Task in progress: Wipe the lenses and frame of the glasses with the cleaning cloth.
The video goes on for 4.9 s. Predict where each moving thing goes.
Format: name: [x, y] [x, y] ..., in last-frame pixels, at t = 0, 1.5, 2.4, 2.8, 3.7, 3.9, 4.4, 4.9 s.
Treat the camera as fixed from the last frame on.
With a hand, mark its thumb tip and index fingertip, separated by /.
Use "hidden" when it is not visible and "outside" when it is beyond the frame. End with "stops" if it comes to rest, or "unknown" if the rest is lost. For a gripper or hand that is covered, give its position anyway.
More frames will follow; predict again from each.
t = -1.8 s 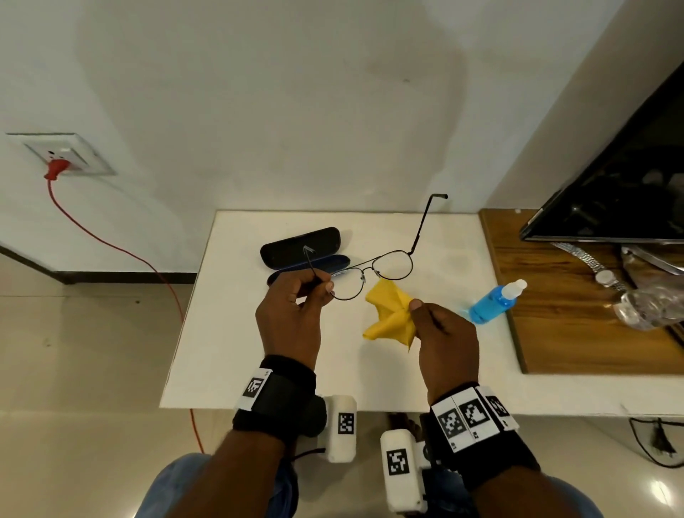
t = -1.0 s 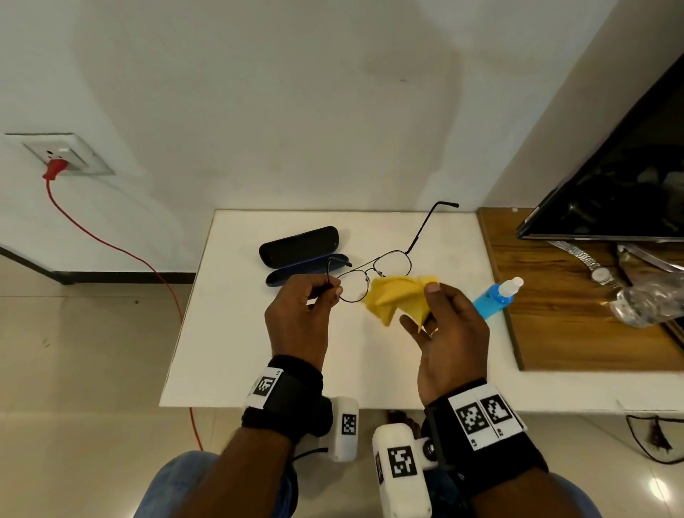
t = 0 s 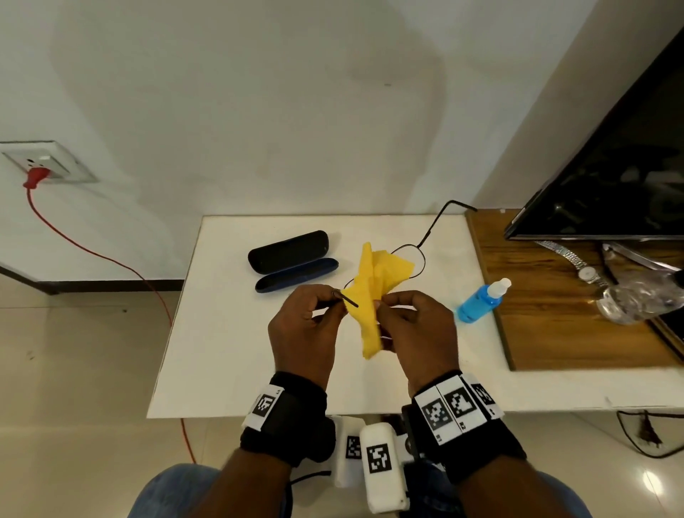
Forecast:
black wire-frame glasses: [383, 271] [415, 289] [425, 286] [419, 287] [417, 291] [425, 299] stops
yellow cleaning cloth: [373, 290] [408, 300] [411, 305] [408, 306] [398, 309] [404, 312] [412, 316] [411, 318]
left hand: [342, 303]/[334, 298] [396, 329]/[397, 329] [389, 326]/[393, 322] [387, 329]/[393, 324] [372, 321]/[372, 317] [371, 323]/[374, 316] [389, 331]/[393, 326] [384, 328]/[387, 327]
right hand: [376, 299]/[382, 299] [395, 284]/[386, 299] [391, 298]/[397, 289] [390, 295]/[389, 305] [387, 315]/[391, 293] [395, 301]/[393, 311] [409, 297]/[398, 301] [401, 297]/[394, 310]

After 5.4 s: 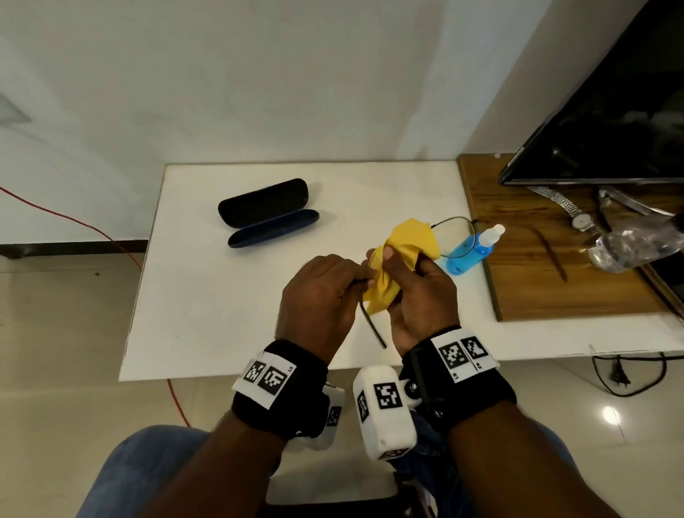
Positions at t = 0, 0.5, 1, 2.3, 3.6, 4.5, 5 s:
black wire-frame glasses: [422, 244] [405, 236] [359, 253] [317, 221] [321, 258] [340, 263] [333, 260]
yellow cleaning cloth: [399, 261] [379, 273] [423, 273] [404, 264] [347, 270] [358, 267] [359, 263]
left hand: [365, 280]/[366, 278] [344, 258]/[345, 259] [304, 241]/[306, 243] [258, 222]/[256, 225] [273, 259]/[269, 262] [291, 270]/[297, 271] [285, 266]/[287, 269]
right hand: [384, 253]/[383, 243] [370, 258]/[366, 269] [433, 263]/[428, 247] [447, 246]/[415, 236] [355, 264]/[357, 260] [363, 265]/[355, 245] [356, 265]/[379, 279]

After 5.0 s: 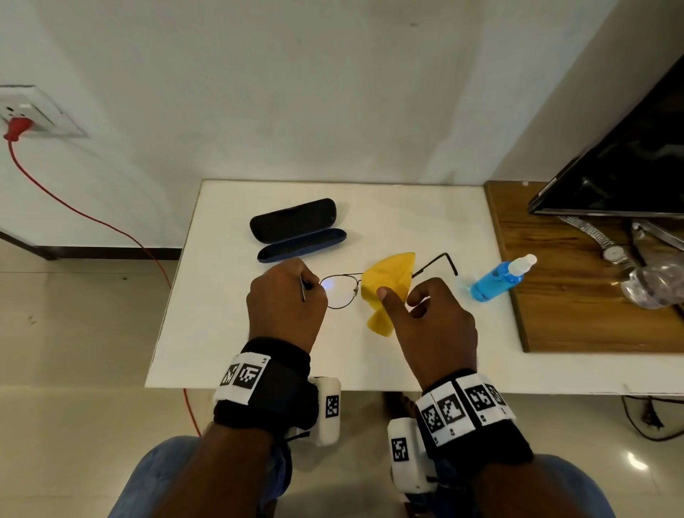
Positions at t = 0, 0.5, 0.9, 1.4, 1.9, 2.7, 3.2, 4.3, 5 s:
black wire-frame glasses: [362, 282] [363, 283] [360, 282] [368, 283] [404, 305] [414, 295] [412, 296] [405, 297] [414, 295]
yellow cleaning cloth: [388, 286] [399, 280] [391, 299] [393, 290] [422, 317] [439, 283] [436, 286] [421, 290] [442, 287]
left hand: [315, 285]/[317, 289] [316, 286]/[318, 290] [312, 288]/[315, 290] [318, 288]/[322, 291] [353, 306]/[355, 311] [366, 313]/[365, 321] [365, 313]/[363, 320] [356, 319]/[357, 321] [367, 318]/[366, 322]
right hand: [386, 288]/[408, 303] [416, 290]/[419, 278] [419, 285]/[414, 292] [402, 285]/[392, 306] [429, 280]/[427, 294] [446, 280]/[441, 275] [442, 280]/[438, 276] [425, 289]/[438, 281] [444, 287]/[458, 279]

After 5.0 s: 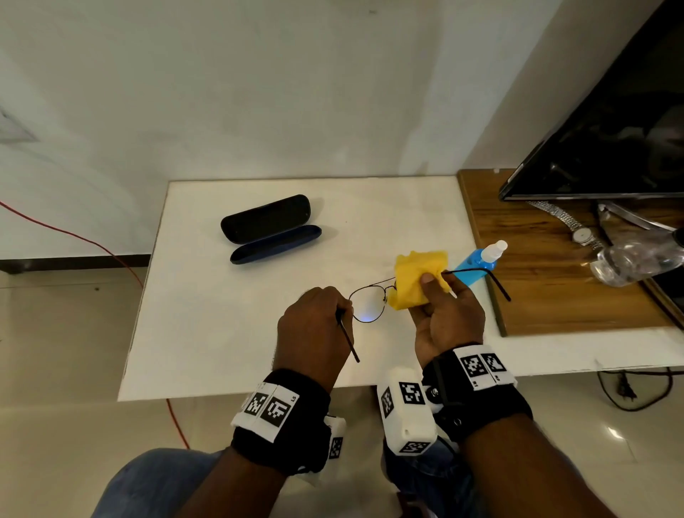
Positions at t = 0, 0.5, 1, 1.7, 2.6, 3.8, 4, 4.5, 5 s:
black wire-frame glasses: [390, 287] [376, 286] [375, 289] [377, 289] [381, 285] [382, 285] [386, 287] [376, 284] [388, 289]
yellow cleaning cloth: [418, 278] [404, 278] [405, 281] [392, 282] [410, 277] [401, 276] [415, 277] [395, 278] [402, 280]
left hand: [344, 313]/[343, 318] [328, 313]/[331, 314] [329, 313]/[329, 316] [337, 312]/[334, 317] [336, 308]/[335, 315] [338, 307]/[335, 315] [343, 309]/[341, 316] [332, 303]/[328, 311] [346, 314]/[341, 322]
right hand: [420, 277]/[433, 268] [409, 281]/[406, 271] [409, 286]/[418, 267] [395, 285]/[401, 271] [415, 275]/[415, 271] [408, 272]/[407, 274] [418, 268]/[411, 276] [398, 274]/[393, 275] [403, 282]/[409, 265]

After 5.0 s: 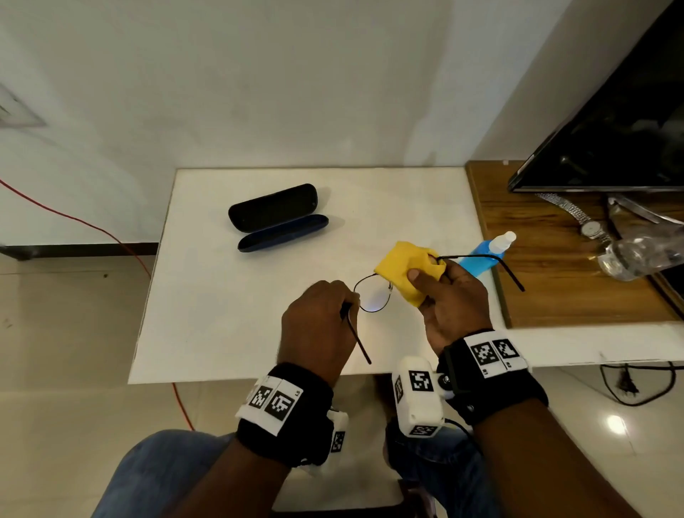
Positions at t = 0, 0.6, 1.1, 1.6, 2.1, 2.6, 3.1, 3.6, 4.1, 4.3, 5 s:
black wire-frame glasses: [395, 278] [336, 258] [371, 268] [364, 257] [383, 258] [379, 252] [366, 256] [341, 274] [348, 275] [352, 279] [345, 280]
yellow cleaning cloth: [409, 270] [378, 311] [358, 281] [348, 286] [358, 277] [368, 283] [372, 277] [359, 301] [361, 295] [362, 303] [355, 301]
left hand: [354, 302]/[349, 310] [288, 269]/[289, 275] [322, 277]/[323, 278] [315, 272]/[315, 277] [335, 282]/[338, 286] [350, 294]/[349, 302] [366, 315]/[372, 315] [324, 271]/[327, 278] [337, 273]/[340, 284] [341, 275]/[344, 286] [335, 280]/[338, 288]
right hand: [411, 272]/[416, 255] [380, 310]/[380, 293] [369, 308]/[353, 267] [356, 290]/[348, 273] [364, 300]/[352, 264] [371, 278]/[363, 273] [367, 283]/[374, 277] [352, 295]/[356, 288] [350, 289]/[360, 288] [347, 300]/[356, 285] [342, 290]/[350, 304]

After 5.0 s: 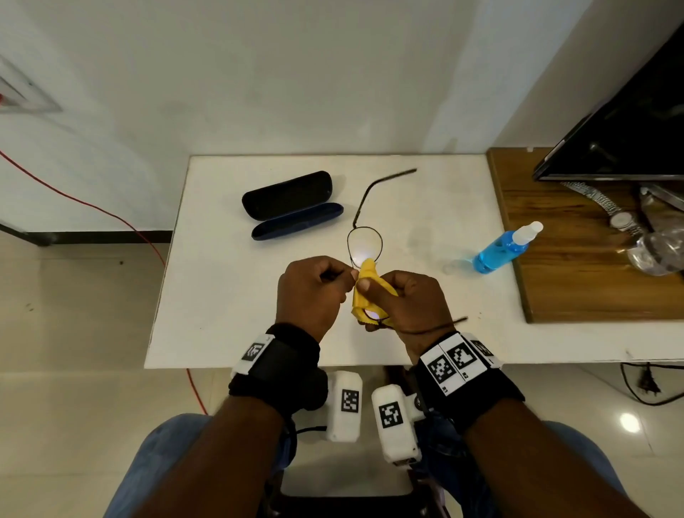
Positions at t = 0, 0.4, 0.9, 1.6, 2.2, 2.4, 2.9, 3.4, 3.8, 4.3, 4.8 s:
black wire-frame glasses: [361, 270] [355, 270] [357, 273] [358, 273] [355, 275] [354, 270] [355, 272] [358, 273] [361, 275] [331, 260] [341, 256]
yellow cleaning cloth: [371, 292] [371, 299] [369, 297] [372, 298] [371, 300] [377, 293] [370, 294] [379, 293] [379, 288] [403, 281] [375, 279]
left hand: [351, 270]/[354, 278] [342, 264]/[343, 272] [347, 265]/[348, 274] [343, 266]/[348, 273] [341, 267]/[346, 273] [338, 263]/[344, 272] [343, 264]/[347, 272] [344, 264]/[348, 276] [348, 268]/[351, 278] [319, 256]/[326, 267] [329, 251]/[333, 262]
right hand: [358, 279]/[366, 294] [356, 288]/[367, 307] [361, 304]/[359, 286] [362, 289]/[371, 312] [356, 314]/[360, 298] [369, 290]/[372, 305] [351, 306]/[360, 289] [372, 278]/[369, 297] [366, 290]/[368, 295] [393, 273]/[387, 279] [369, 279]/[375, 264]

